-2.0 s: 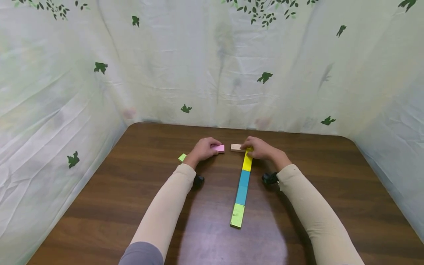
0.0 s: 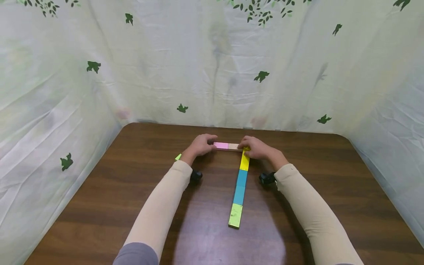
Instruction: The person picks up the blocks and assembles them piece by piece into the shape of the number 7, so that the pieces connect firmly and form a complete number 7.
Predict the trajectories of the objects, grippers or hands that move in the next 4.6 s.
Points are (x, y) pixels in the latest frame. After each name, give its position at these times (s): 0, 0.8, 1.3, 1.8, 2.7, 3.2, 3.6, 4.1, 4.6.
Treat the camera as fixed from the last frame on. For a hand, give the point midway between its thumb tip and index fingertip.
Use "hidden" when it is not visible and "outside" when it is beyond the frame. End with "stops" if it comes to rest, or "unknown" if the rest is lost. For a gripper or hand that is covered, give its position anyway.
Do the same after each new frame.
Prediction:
small lime green block: (179, 158) (181, 159) (181, 158) (181, 157) (182, 153) (192, 148) (198, 146) (199, 145) (206, 146)
left hand: (210, 142) (177, 155) (176, 159) (177, 157) (177, 153) (188, 148) (193, 145) (195, 144) (201, 145)

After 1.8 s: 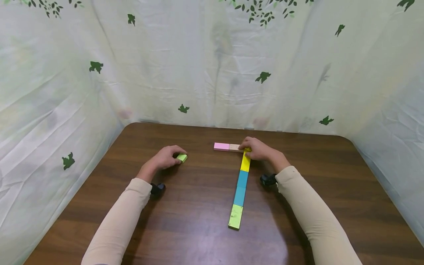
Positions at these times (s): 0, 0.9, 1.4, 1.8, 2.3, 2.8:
small lime green block: (182, 158) (183, 153) (193, 149) (199, 146) (200, 146) (207, 146)
left hand: (178, 158) (178, 153) (189, 148) (194, 146) (196, 145) (203, 145)

